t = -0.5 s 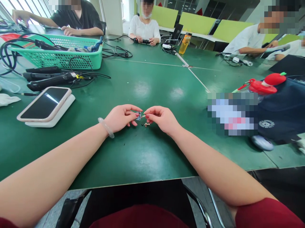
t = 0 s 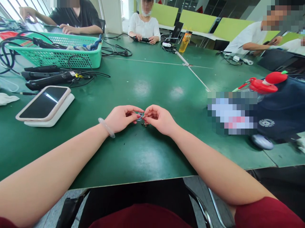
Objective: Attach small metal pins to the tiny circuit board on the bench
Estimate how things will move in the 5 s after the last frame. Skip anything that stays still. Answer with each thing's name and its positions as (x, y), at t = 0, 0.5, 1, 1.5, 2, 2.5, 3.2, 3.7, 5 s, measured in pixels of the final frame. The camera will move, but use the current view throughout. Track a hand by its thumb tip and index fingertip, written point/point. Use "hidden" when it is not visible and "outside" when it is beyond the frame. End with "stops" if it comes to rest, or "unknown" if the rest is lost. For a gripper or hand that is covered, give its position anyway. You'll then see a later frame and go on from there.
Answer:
small metal pin: hidden hidden hidden hidden (146, 124) (146, 122) (146, 125) (146, 125) (142, 120)
left hand: (140, 116)/(143, 113) (139, 118)/(145, 115) (138, 118)/(145, 114) (141, 119)/(145, 114) (139, 119)/(142, 113) (140, 117)/(142, 111) (139, 117)/(139, 116) (140, 117)/(141, 116) (143, 125)/(140, 118)
right hand: (144, 120)/(145, 116) (144, 120)/(146, 116) (146, 119)/(146, 114) (146, 119)/(146, 114) (148, 124)/(148, 122) (149, 120)/(149, 122) (149, 122)/(148, 125) (149, 123)/(149, 125) (144, 121)/(143, 122)

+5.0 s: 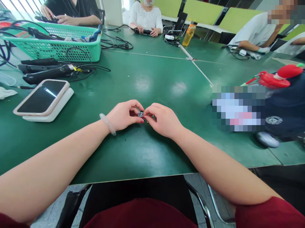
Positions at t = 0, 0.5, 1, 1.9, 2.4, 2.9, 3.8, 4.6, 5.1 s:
left hand: (145, 121)/(142, 113) (143, 120)/(142, 113) (143, 114)/(139, 108) (142, 118)/(140, 112) (143, 121)/(141, 114) (145, 122)/(141, 115) stops
right hand: (145, 116)/(144, 118) (148, 114)/(147, 116) (149, 121)/(150, 124) (150, 120)/(152, 123) (147, 114)/(146, 118) (145, 115)/(145, 119) (145, 116)/(147, 118) (147, 117)/(145, 119) (146, 116)/(145, 118)

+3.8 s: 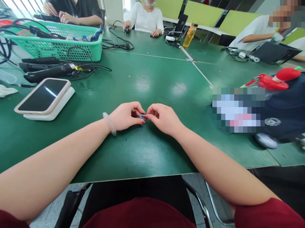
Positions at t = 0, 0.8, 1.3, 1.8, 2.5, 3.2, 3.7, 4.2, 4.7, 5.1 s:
tiny blue circuit board: (142, 117) (142, 116) (143, 115) (143, 116) (142, 113) (141, 111) stops
left hand: (146, 122)/(142, 115) (146, 121)/(143, 115) (147, 122)/(142, 115) (146, 121)/(142, 114) (144, 117)/(141, 110) (147, 117)/(138, 110) (146, 116)/(138, 109) (147, 113)/(139, 108) (147, 115)/(141, 110) (147, 115)/(141, 110)
right hand: (146, 115)/(148, 117) (148, 116)/(146, 118) (147, 115)/(146, 117) (148, 114)/(147, 116) (146, 120)/(147, 120) (147, 112)/(147, 114) (148, 111)/(147, 114) (152, 108)/(148, 108) (154, 115)/(153, 117) (152, 113)/(152, 116)

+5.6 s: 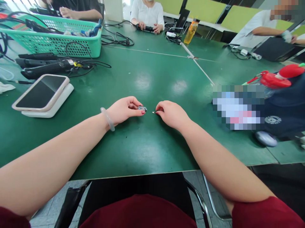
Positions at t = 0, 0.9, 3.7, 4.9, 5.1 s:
small metal pin: (154, 112) (146, 112) hidden hidden hidden
left hand: (146, 113)/(141, 109) (146, 118)/(142, 111) (88, 88)/(91, 91) (147, 104)/(150, 106) (144, 104)/(148, 104)
right hand: (158, 112)/(157, 113) (148, 110)/(146, 113) (153, 105)/(155, 113) (149, 112)/(146, 111) (151, 110)/(147, 111)

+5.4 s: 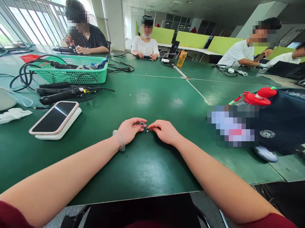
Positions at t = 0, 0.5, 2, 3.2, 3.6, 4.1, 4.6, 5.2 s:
tiny blue circuit board: (142, 124) (142, 125) (144, 125) (144, 126) (145, 127) (144, 127) (140, 126) (135, 125)
right hand: (152, 127)/(146, 129) (149, 129)/(148, 131) (146, 124)/(148, 126) (146, 125)/(147, 127) (146, 123)/(149, 126) (145, 124)/(145, 127) (144, 126)/(145, 129) (146, 134)/(145, 129)

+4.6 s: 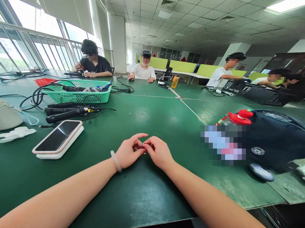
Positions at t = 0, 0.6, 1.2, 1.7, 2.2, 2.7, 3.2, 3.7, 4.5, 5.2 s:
left hand: (145, 150)/(147, 136) (139, 146)/(144, 138) (142, 145)/(145, 144) (140, 144)/(144, 142) (140, 143)/(144, 141) (140, 142)/(142, 140) (141, 145)/(143, 144) (141, 143)/(143, 142) (143, 147)/(144, 143) (147, 149)/(147, 144)
right hand: (144, 144)/(145, 147) (145, 152)/(144, 147) (145, 151)/(144, 152) (147, 150)/(145, 151) (147, 148)/(146, 150) (146, 147)/(144, 148) (143, 149)/(144, 149) (157, 160)/(153, 155) (147, 147)/(147, 149) (147, 147)/(145, 148)

